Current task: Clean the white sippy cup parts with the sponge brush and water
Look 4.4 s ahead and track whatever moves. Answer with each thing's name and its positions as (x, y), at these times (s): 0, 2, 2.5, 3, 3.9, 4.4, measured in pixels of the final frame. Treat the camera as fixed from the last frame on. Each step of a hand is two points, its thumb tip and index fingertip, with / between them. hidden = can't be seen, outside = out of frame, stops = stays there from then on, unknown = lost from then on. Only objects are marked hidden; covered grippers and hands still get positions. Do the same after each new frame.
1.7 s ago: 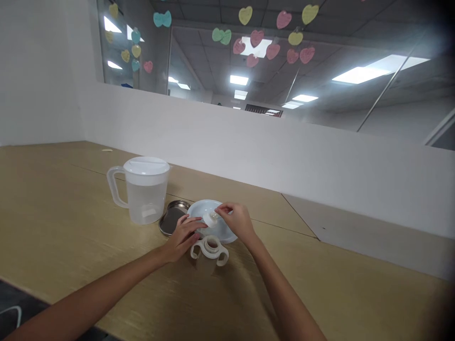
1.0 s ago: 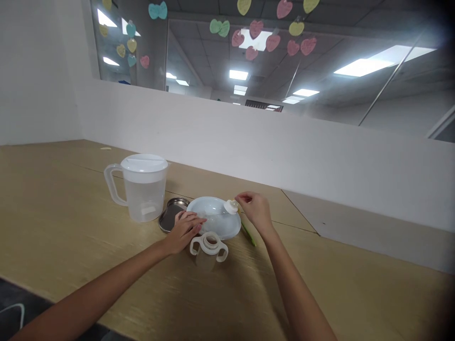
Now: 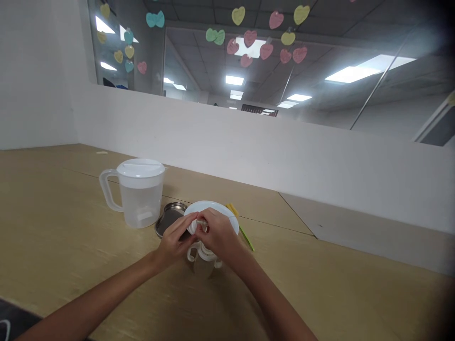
translucent pitcher with white lid: (141, 194) (143, 185) (181, 193) (167, 195) (164, 195) (163, 196)
left hand: (196, 233)/(198, 215) (120, 160)/(121, 169) (187, 158)/(182, 157) (186, 164)/(180, 160) stops
right hand: (202, 225)/(197, 224) (243, 199)/(237, 202) (240, 201)/(233, 206) (221, 224)/(220, 223) (217, 248)/(216, 223) (222, 247)/(220, 224)

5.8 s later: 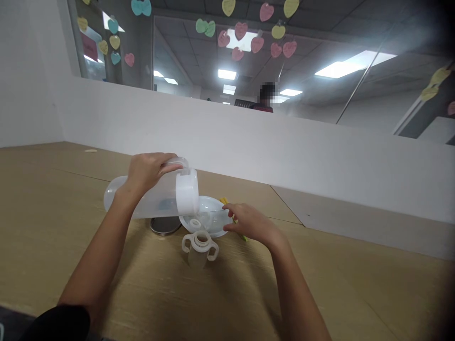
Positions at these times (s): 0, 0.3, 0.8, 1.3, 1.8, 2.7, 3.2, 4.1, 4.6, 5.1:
translucent pitcher with white lid: (156, 194) (156, 193) (170, 206) (150, 181) (150, 186) (136, 190) stops
yellow sponge brush with green handle: (234, 219) (234, 219) (234, 219) (234, 219) (234, 219) (236, 215) (247, 200) (224, 208) (229, 207) (225, 212)
thin straw with white weight: hidden hidden hidden hidden hidden hidden hidden hidden (203, 201) (206, 192)
left hand: (180, 164)/(173, 160) (178, 162)/(172, 159) (179, 164)/(177, 161) (137, 149)/(136, 157) (129, 155)/(134, 163) (110, 159)/(120, 169) (157, 148)/(169, 153) (201, 210)/(201, 214) (205, 195)/(207, 192) (207, 189)/(210, 189)
right hand: (226, 228)/(222, 212) (227, 227)/(224, 210) (229, 226)/(226, 212) (229, 225)/(226, 209) (230, 225)/(228, 211) (244, 229)/(240, 233) (252, 225)/(248, 224) (239, 231)/(234, 231) stops

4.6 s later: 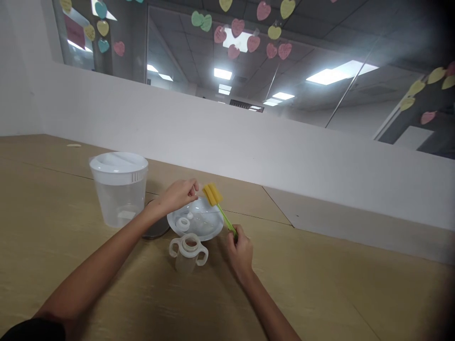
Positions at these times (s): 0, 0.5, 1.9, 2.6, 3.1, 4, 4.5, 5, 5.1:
yellow sponge brush with green handle: (220, 208) (216, 213) (218, 209) (229, 203) (216, 204) (217, 206) (214, 213) (214, 216) (213, 218)
thin straw with white weight: (193, 202) (197, 192) (196, 197) (191, 190) (159, 203) (152, 212) stops
clear plastic cup cap: hidden hidden hidden hidden hidden hidden (196, 181) (204, 201) (204, 204)
left hand: (196, 195)/(198, 192) (197, 189)/(202, 189) (205, 191)/(199, 200) (198, 184)/(192, 195) (171, 197)/(168, 199) (202, 218)/(196, 212) (196, 180)/(195, 179) (203, 210)/(202, 193) (207, 201)/(198, 199)

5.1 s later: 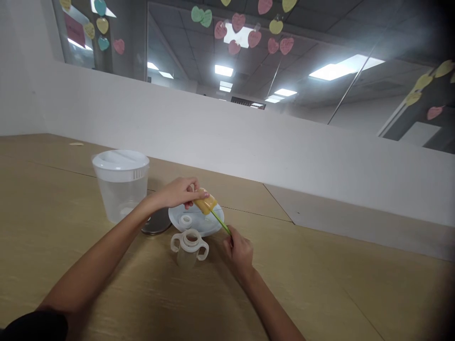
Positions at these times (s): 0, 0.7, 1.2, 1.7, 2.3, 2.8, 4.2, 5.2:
yellow sponge brush with green handle: (214, 214) (218, 205) (216, 206) (220, 204) (222, 203) (222, 203) (214, 212) (215, 211)
clear plastic cup cap: (204, 200) (167, 198) (166, 204) stops
clear silicone spout: hidden hidden hidden hidden (201, 218) (198, 199) (188, 182) (162, 219)
left hand: (208, 197)/(199, 195) (164, 198)/(171, 191) (166, 205)/(173, 195) unknown
right hand: (230, 236)/(224, 228) (231, 231)/(228, 223) (231, 231)/(227, 223) (233, 229)/(230, 222) (234, 228)/(231, 222) (234, 228)/(230, 222) (233, 232)/(229, 229) (233, 232)/(229, 230)

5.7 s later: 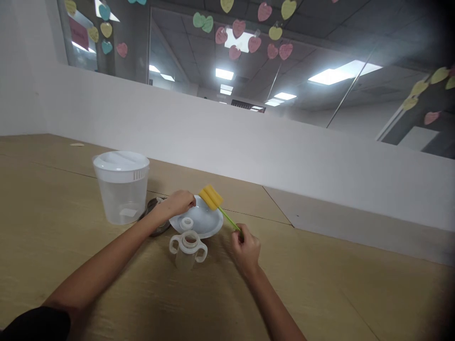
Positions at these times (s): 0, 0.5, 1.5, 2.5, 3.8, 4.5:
sippy cup body with white handles: (188, 250) (188, 250) (188, 250) (188, 250) (188, 250) (197, 197)
white screw collar ring: (187, 224) (187, 223) (188, 223) (205, 191) hidden (160, 222)
left hand: (190, 206)/(194, 209) (195, 226)/(197, 220) (188, 228)/(191, 221) (208, 193)/(207, 179) (187, 244)/(202, 226) (198, 212)/(208, 193)
right hand: (238, 231)/(233, 230) (238, 232)/(233, 230) (237, 232)/(233, 231) (229, 231)/(223, 231) (237, 229)/(232, 230) unknown

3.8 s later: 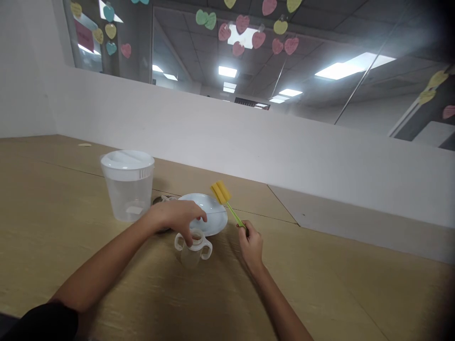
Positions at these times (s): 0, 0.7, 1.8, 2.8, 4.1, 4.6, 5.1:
yellow sponge brush with green handle: (229, 205) hidden (219, 221) (239, 220) (234, 219) (231, 231) (231, 231)
sippy cup body with white handles: (193, 247) (202, 196) (206, 202) (201, 187) (205, 252) stops
left hand: (192, 242)/(206, 224) (203, 210)/(213, 191) (201, 206)/(212, 198) (200, 193)/(210, 172) (199, 200)/(198, 202) (171, 213)/(170, 209) unknown

